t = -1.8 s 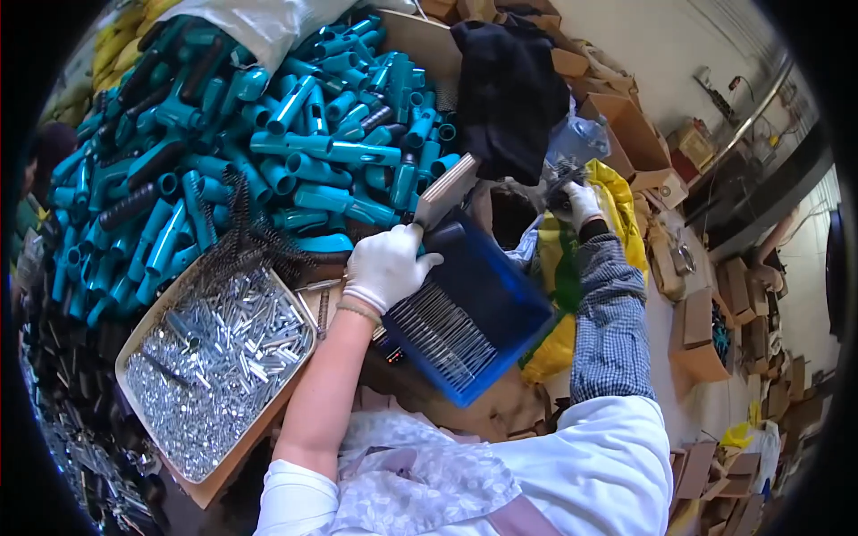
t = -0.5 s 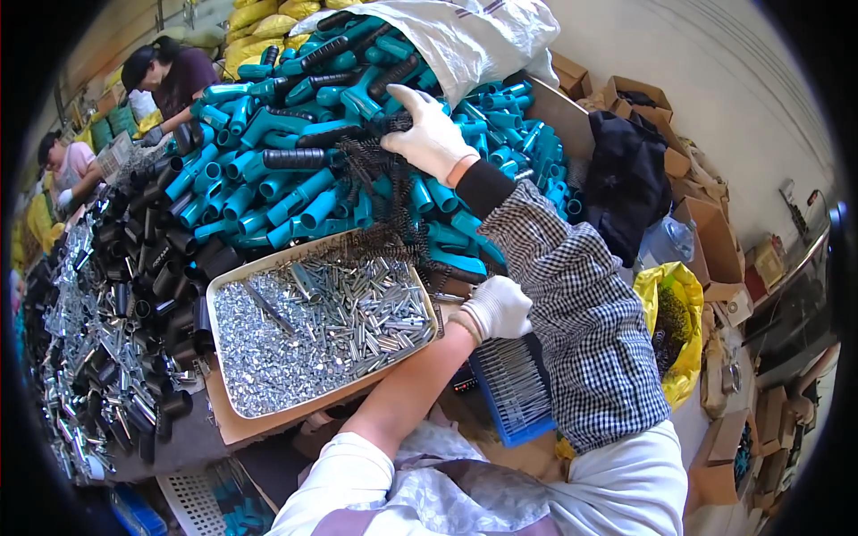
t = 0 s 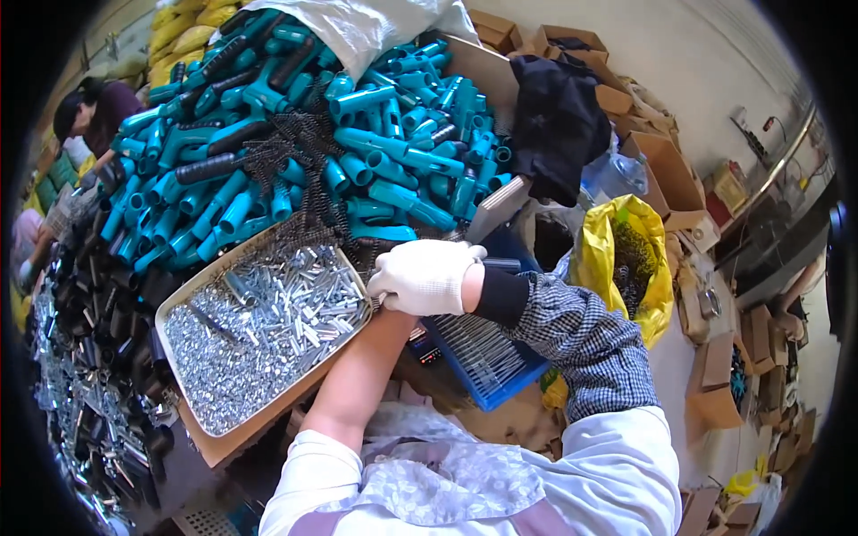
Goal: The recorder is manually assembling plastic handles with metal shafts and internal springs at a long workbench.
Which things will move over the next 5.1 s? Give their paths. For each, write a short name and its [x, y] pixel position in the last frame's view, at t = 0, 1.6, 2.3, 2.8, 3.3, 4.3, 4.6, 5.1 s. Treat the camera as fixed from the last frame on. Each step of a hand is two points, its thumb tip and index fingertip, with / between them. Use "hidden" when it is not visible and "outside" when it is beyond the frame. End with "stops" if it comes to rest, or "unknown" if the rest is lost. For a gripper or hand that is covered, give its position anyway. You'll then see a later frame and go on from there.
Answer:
teal and black barrel with metal tip: [499, 265] [310, 499] [324, 505] [158, 498] [156, 534] [200, 498] [197, 497] [194, 481]
dark coil spring: hidden hidden hidden [216, 517] [203, 511] [175, 496] [172, 494] [174, 470]
left hand: [474, 295]/[467, 278] [320, 514]/[304, 494] [328, 521]/[309, 490] [164, 512]/[166, 480] [157, 534]/[161, 517] [196, 509]/[197, 491] [197, 508]/[196, 489] [191, 488]/[202, 472]
right hand: [392, 303]/[388, 296] [401, 430]/[393, 423] [350, 472]/[334, 460] [394, 442]/[396, 449] [370, 438]/[368, 440] [231, 396]/[224, 391] [242, 388]/[235, 380] [352, 375]/[347, 361]

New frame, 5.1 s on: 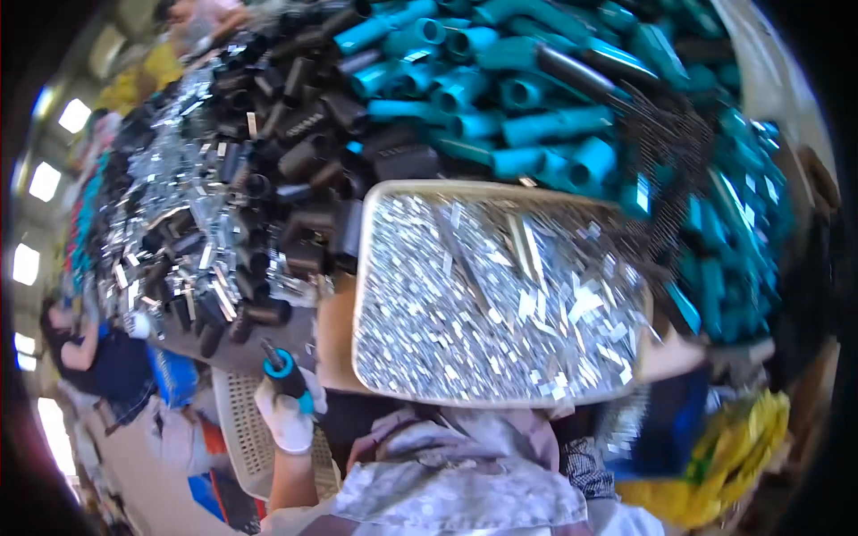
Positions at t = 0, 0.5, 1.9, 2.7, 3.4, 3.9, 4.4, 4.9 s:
teal and black barrel with metal tip: [288, 379] [298, 417] [352, 455] [365, 478] [381, 458] [335, 435] [300, 381] [289, 373]
teal pistol-grip handle: [543, 59] [543, 59] [528, 456] [430, 497] [468, 487] [447, 481] [419, 461] [406, 456]
dark coil spring: [271, 352] [301, 389] [386, 434] hidden hidden hidden hidden hidden
left hand: [283, 398]/[303, 364] [286, 451]/[316, 409] [347, 498]/[355, 422] [362, 500]/[376, 459] [356, 466]/[373, 442] [316, 415]/[329, 401] [417, 533]/[400, 486] [416, 508]/[411, 475]
right hand: [522, 360]/[527, 344] [567, 354]/[580, 338] [531, 477]/[533, 402] [443, 511]/[415, 494] [438, 487]/[417, 453] [421, 482]/[402, 422] [395, 480]/[400, 380] [390, 467]/[393, 377]

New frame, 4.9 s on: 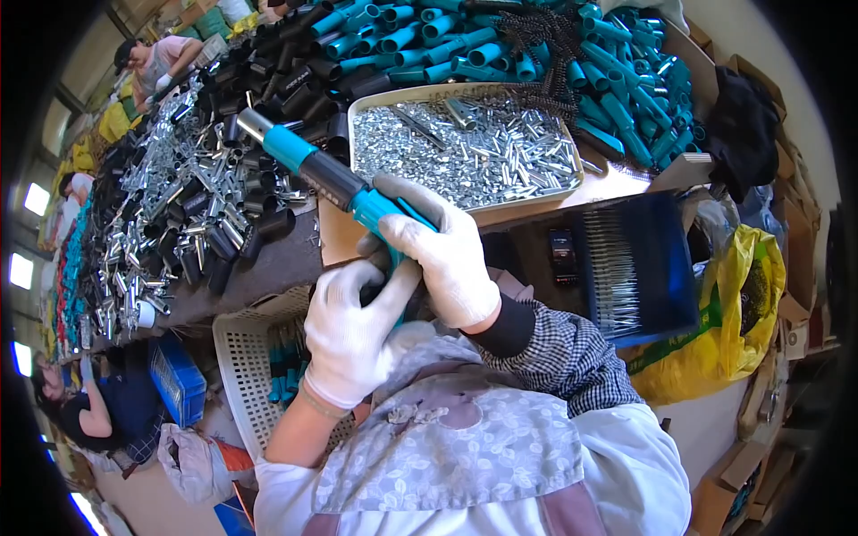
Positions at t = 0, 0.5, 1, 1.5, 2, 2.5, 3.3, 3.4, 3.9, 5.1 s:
teal and black barrel with metal tip: [312, 163] [340, 144] [366, 114] [309, 251] [243, 322] [249, 309] [302, 331] [311, 361] [334, 305] [364, 263]
teal pistol-grip handle: [405, 241] [425, 227] [439, 214] [401, 288] [355, 303] [383, 316] [395, 342] [417, 351] [401, 321] [478, 285]
left hand: [432, 330]/[414, 269] [442, 346]/[413, 294] [451, 334]/[418, 273] [249, 229]/[278, 200] [193, 292]/[187, 271] [197, 285]/[201, 281] [243, 359]/[251, 353] [304, 395]/[336, 385] [286, 266]/[290, 260] [339, 253]/[328, 238]
right hand: [391, 219]/[382, 181] [420, 203]/[408, 171] [430, 204]/[432, 159] [400, 295]/[375, 259] [429, 274]/[389, 259] [422, 350]/[404, 347] [380, 296]/[381, 352] [373, 330]/[391, 367] [409, 311]/[375, 314] [398, 296]/[382, 253]

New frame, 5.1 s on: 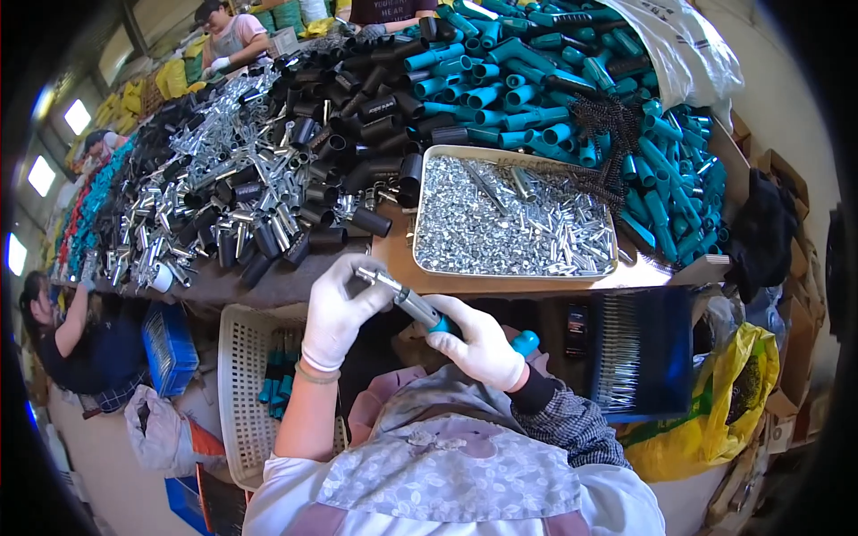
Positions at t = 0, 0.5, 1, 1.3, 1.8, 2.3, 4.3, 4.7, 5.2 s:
teal and black barrel with metal tip: [409, 301] [435, 334] [437, 337] [443, 354] [438, 362] [449, 360] hidden hidden hidden
teal pistol-grip handle: [507, 344] [533, 355] [529, 344] [532, 349] [534, 353] [525, 346] hidden hidden hidden
left hand: [389, 286]/[381, 270] [400, 329]/[396, 315] [392, 339]/[398, 331] [391, 360]/[398, 352] [394, 362]/[399, 351] [400, 374]/[411, 362] [445, 360]/[437, 356] stops
right hand: [432, 339]/[426, 296] [441, 351]/[433, 320] [432, 351]/[431, 329] [431, 367]/[431, 342] [432, 374]/[430, 350] [449, 370]/[442, 350] [425, 325]/[422, 324] [418, 327]/[417, 322] [426, 333]/[425, 322]

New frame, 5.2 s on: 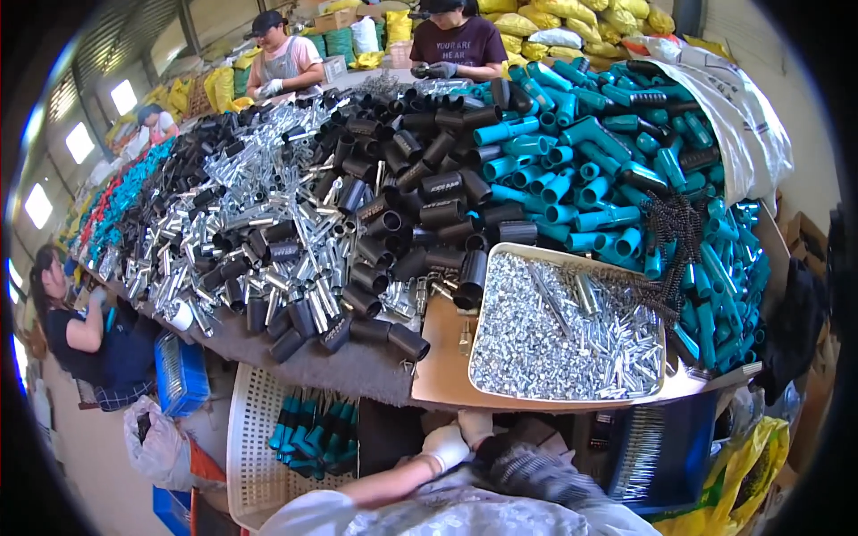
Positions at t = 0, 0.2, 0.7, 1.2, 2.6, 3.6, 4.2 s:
teal pistol-grip handle: hidden hidden [255, 423] [296, 436] hidden hidden hidden
slotted metal tube: hidden hidden hidden hidden hidden [318, 218] [431, 334]
left hand: [470, 438]/[464, 435] [471, 438]/[466, 431] [265, 438]/[263, 428] [301, 431]/[298, 422] [303, 214]/[306, 212] [307, 261]/[290, 258] [337, 339]/[335, 315]
right hand: [455, 407]/[456, 395] [455, 402]/[462, 400] [529, 408]/[520, 400] [489, 439]/[479, 432] [328, 270]/[340, 259] [319, 232]/[329, 232] [484, 356]/[480, 354]

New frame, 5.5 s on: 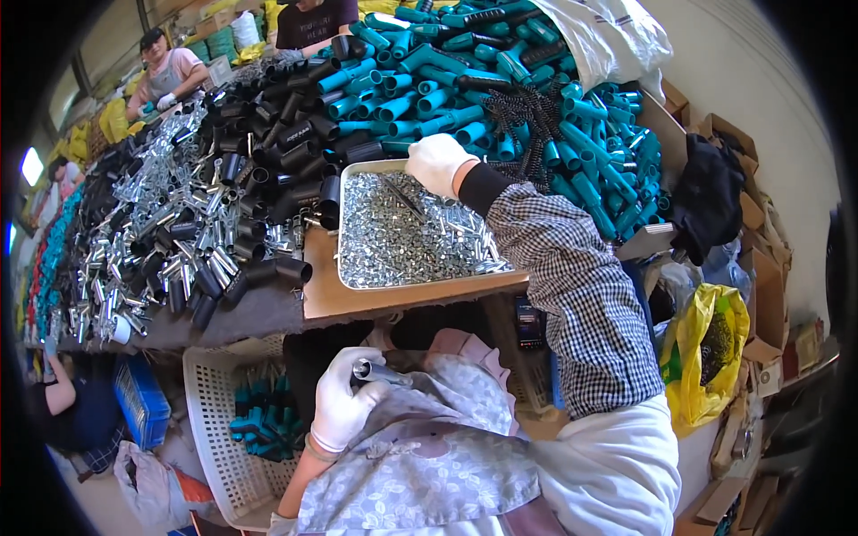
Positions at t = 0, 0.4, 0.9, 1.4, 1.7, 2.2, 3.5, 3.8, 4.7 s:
slotted metal tube: [389, 375] [382, 364] [385, 336] [424, 360] [432, 384] [418, 379] [354, 353] [359, 355] [387, 387]
short metal sleeve: [363, 370] [342, 354] [330, 337] [375, 369] [405, 392] [391, 394] [339, 381] [342, 383] [356, 405]
short wire coil spring: hidden [452, 147] [432, 338] [452, 355] hidden hidden [361, 328] [367, 331] hidden
thin metal shaft: hidden hidden hidden hidden hidden [578, 359] [401, 377] [403, 379] [420, 370]
left hand: [383, 387]/[375, 354] [353, 365]/[324, 316] [331, 339]/[315, 306] [381, 378]/[377, 350] [419, 403]/[422, 374] [404, 395]/[404, 374] [352, 380]/[342, 350] [353, 381]/[347, 351] [377, 407]/[373, 383]
right hand: [420, 171]/[422, 171] [454, 141]/[454, 140] [469, 338]/[457, 320] [456, 355]/[440, 343] [443, 389]/[432, 372] [576, 359]/[574, 359] [406, 385]/[392, 369] [408, 387]/[398, 377] [414, 384]/[411, 371]

